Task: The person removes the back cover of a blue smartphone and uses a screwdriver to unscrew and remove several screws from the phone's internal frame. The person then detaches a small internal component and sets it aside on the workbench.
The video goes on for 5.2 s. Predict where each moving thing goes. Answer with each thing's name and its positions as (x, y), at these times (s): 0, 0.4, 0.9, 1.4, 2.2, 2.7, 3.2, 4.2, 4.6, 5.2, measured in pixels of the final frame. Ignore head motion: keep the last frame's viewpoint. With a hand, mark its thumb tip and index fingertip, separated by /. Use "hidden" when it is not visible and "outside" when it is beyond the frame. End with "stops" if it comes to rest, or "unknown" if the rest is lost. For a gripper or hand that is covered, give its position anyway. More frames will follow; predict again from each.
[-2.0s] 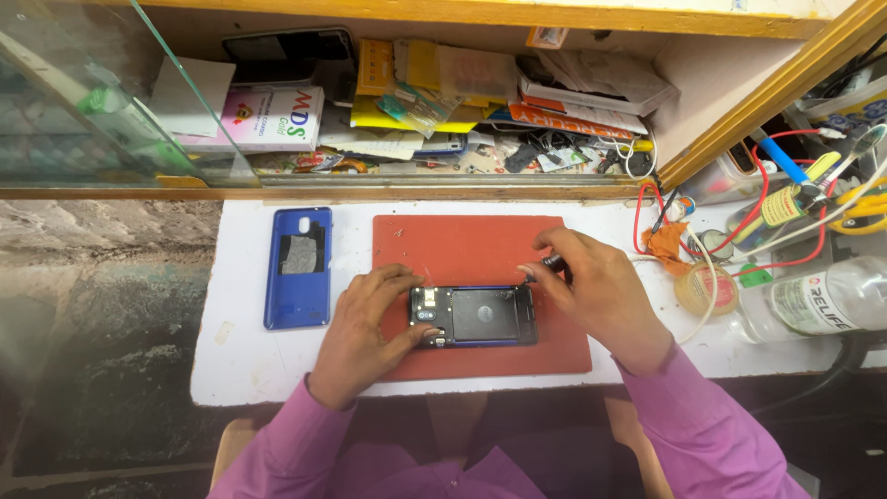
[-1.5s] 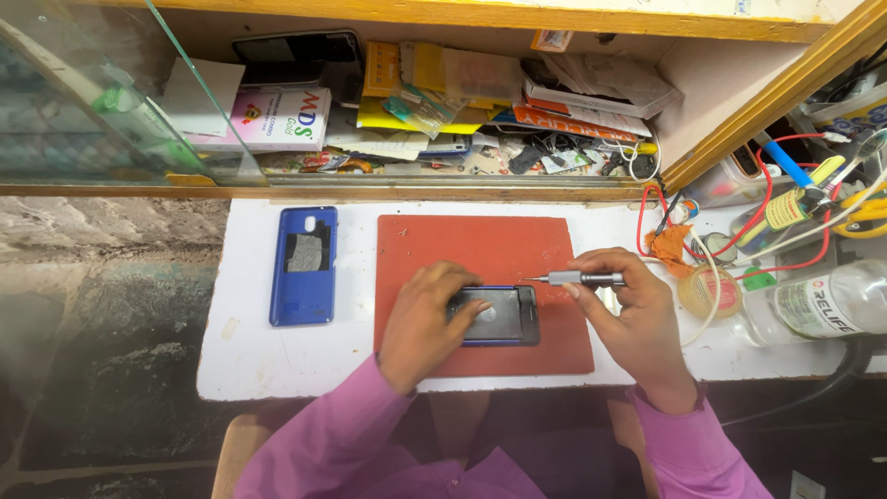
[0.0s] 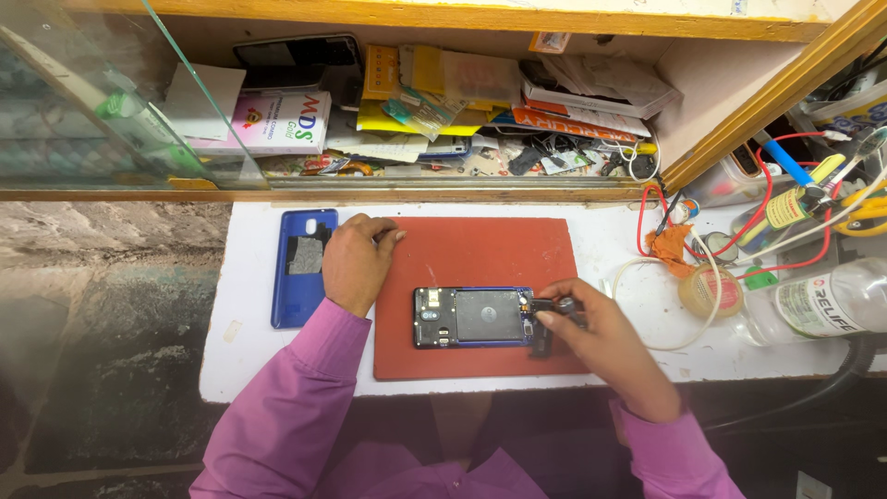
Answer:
silver and black precision screwdriver: (557, 305) (596, 281) (578, 287) (604, 291) (583, 294) (656, 299) (586, 298) (492, 323) (463, 320) (454, 317)
small black phone speaker module: (541, 334) (567, 259) (551, 255) (565, 248) (556, 259) stops
left hand: (401, 232)/(393, 232) (398, 231)/(389, 228) (398, 233)/(388, 227) (393, 229)/(387, 224) (392, 242)/(386, 237) (429, 355)/(416, 291) (438, 353)/(427, 280) stops
right hand: (542, 317)/(541, 300) (578, 281)/(587, 269) (567, 283)/(565, 275) (582, 289)/(586, 276) (566, 291)/(567, 282) (662, 269)/(628, 281) (600, 274)/(598, 257) (490, 336)/(498, 303) (461, 342)/(458, 309) (456, 337)/(444, 312)

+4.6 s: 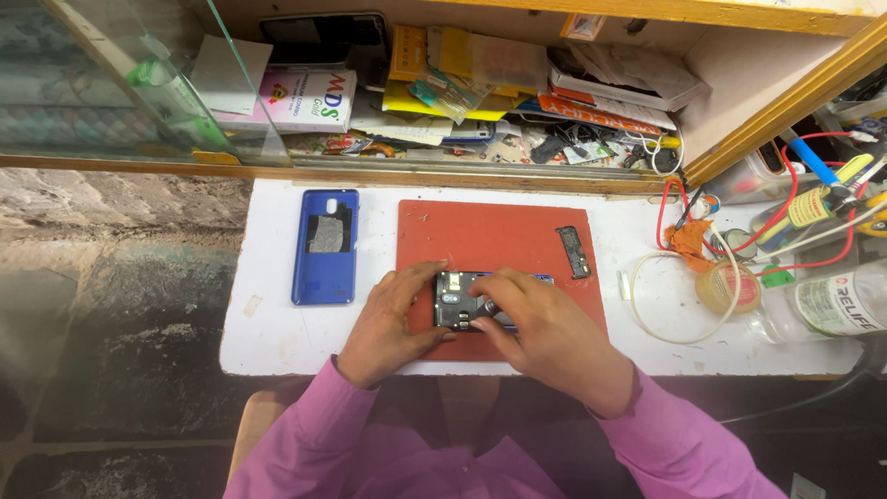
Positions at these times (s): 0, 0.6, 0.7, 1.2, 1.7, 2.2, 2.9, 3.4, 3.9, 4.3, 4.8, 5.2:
silver and black precision screwdriver: (485, 308) (476, 304) (474, 309) (488, 314) (475, 315) (468, 305) (476, 304) (498, 314) (524, 322) (518, 296) (549, 288) (541, 294)
left hand: (451, 341)/(443, 266) (454, 342)/(445, 266) (454, 342)/(445, 267) (453, 342)/(447, 268) (472, 329)/(485, 303) (489, 334)/(491, 278) (460, 320)/(451, 247) (440, 300)/(448, 261) (441, 309)/(454, 278) (477, 308)/(473, 290) (421, 228)/(416, 227) (419, 228)/(415, 221)
right hand: (482, 329)/(481, 297) (477, 325)/(466, 298) (478, 327)/(464, 300) (491, 328)/(479, 312) (486, 330)/(469, 314) (464, 328)/(467, 293) (468, 325)/(467, 281) (487, 329)/(483, 309) (513, 334)/(512, 319) (524, 312)/(534, 297) (539, 301)/(552, 281) (531, 309)/(553, 275)

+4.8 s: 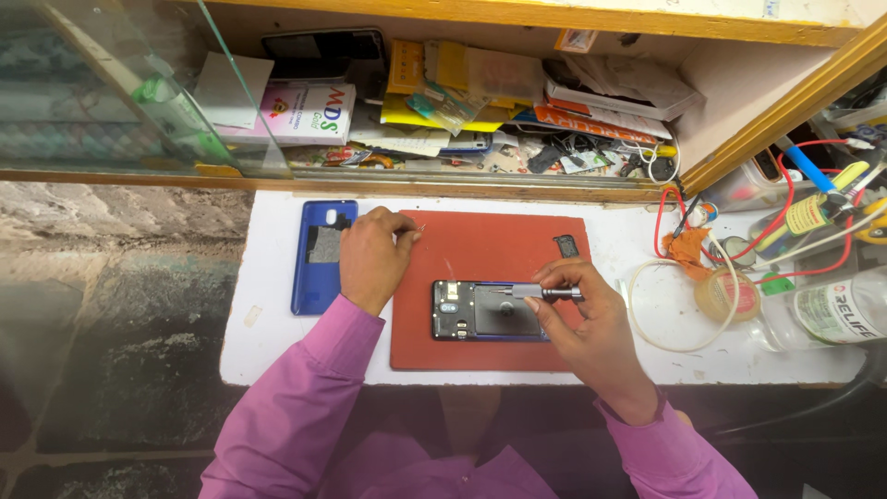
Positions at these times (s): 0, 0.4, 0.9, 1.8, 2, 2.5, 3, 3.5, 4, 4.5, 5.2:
silver and black precision screwdriver: (542, 292) (534, 298) (511, 291) (481, 274) (481, 277) (483, 268) (480, 267) (487, 274) (473, 278) stops
left hand: (416, 235)/(412, 233) (415, 234)/(411, 228) (413, 277)/(413, 263) (416, 282)/(417, 272) (420, 281)/(420, 272) (475, 297)/(478, 272) (472, 293)/(477, 270) (414, 279)/(412, 269) (438, 331)/(427, 284) (446, 351)/(441, 267) (443, 349)/(434, 264)
right hand: (532, 305)/(545, 285) (525, 313)/(546, 279) (511, 304)/(522, 277) (462, 279)/(473, 260) (472, 290)/(467, 266) (469, 275)/(468, 239) (475, 293)/(491, 256) (482, 293)/(496, 252) (481, 304)/(475, 265) (473, 307)/(485, 258) (480, 293)/(475, 257)

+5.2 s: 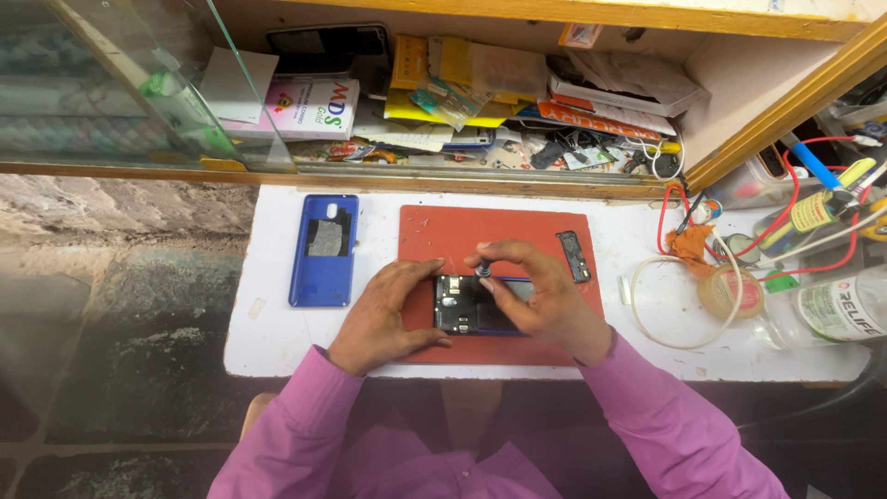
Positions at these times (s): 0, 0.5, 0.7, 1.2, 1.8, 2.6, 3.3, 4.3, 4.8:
silver and black precision screwdriver: (482, 269) (481, 273) (488, 272) (488, 267) (503, 275) (533, 271) (538, 274) (513, 269) (505, 266)
left hand: (446, 345)/(438, 260) (447, 347)/(436, 264) (447, 347)/(437, 263) (446, 346)/(436, 263) (446, 345)/(436, 262) (472, 303)/(465, 298) (466, 300)/(461, 292) (426, 257)/(417, 257) (422, 253)/(421, 251)
right hand: (483, 289)/(479, 253) (472, 308)/(484, 262) (477, 288)/(481, 250) (486, 294)/(486, 258) (490, 290)/(487, 273) (533, 283)/(543, 262) (536, 285)/(548, 266) (507, 278)/(513, 261) (496, 274)/(501, 256)

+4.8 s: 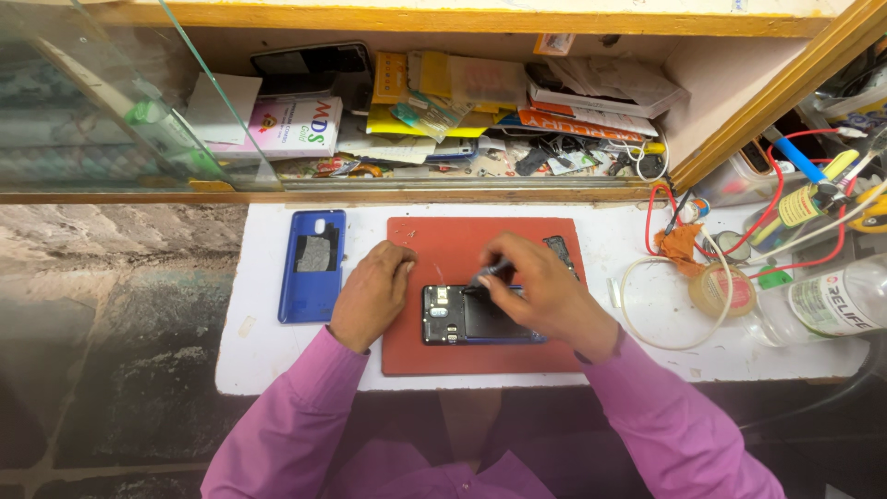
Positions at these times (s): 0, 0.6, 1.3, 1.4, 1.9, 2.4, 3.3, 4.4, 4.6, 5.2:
silver and black precision screwdriver: (489, 272) (461, 270) (464, 262) (464, 263) (464, 253) (478, 257) (538, 288) (580, 310) stops
left hand: (409, 262)/(409, 261) (408, 263)/(411, 260) (415, 269)/(416, 266) (414, 268)/(417, 265) (416, 268)/(417, 265) (415, 266)/(416, 263) (428, 276)/(426, 268) (452, 288)/(450, 281) (460, 282)/(454, 279) (415, 246)/(410, 245)
right hand: (481, 281)/(485, 262) (449, 290)/(450, 267) (447, 267)/(449, 257) (461, 278)/(447, 266) (453, 260)/(460, 249) (457, 270)/(476, 248) (536, 300)/(544, 282) (578, 317)/(598, 301) stops

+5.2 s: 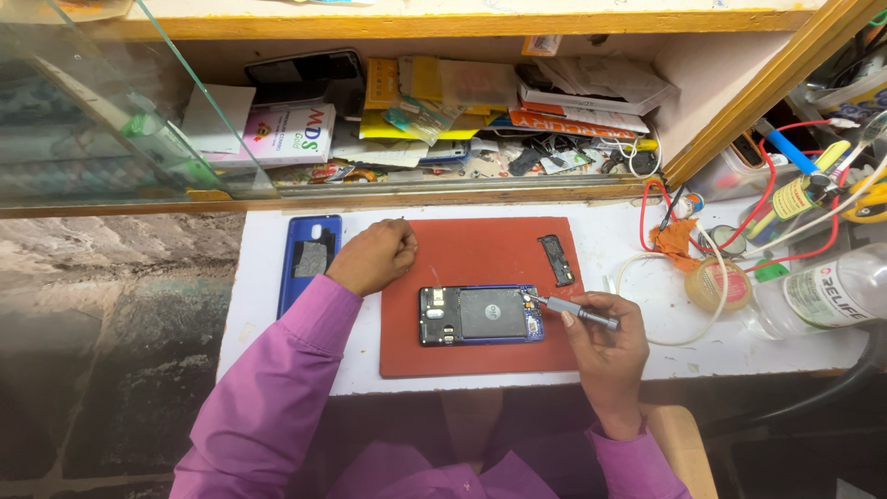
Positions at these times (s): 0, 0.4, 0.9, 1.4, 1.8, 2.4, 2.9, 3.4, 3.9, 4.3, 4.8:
silver and black precision screwdriver: (574, 310) (574, 311) (576, 310) (512, 347) (491, 336) (457, 332) (423, 321) (440, 312) (431, 317) (433, 319) (433, 324)
left hand: (409, 251)/(405, 249) (412, 278)/(388, 261) (415, 238)/(382, 228) (406, 297)/(396, 293) (401, 314)/(398, 303) (399, 314)/(396, 303) (404, 324)/(399, 290) (433, 338)/(449, 298) (444, 337)/(443, 298) (448, 340)/(449, 301) (452, 345)/(455, 304)
right hand: (570, 318)/(591, 299) (571, 318)/(591, 299) (573, 317)/(594, 298) (510, 364)/(536, 331) (494, 349)/(514, 322) (456, 341)/(450, 317) (425, 342)/(404, 305) (435, 339)/(445, 248) (573, 307)/(611, 271) (531, 327)/(550, 284) (517, 346)/(529, 280)

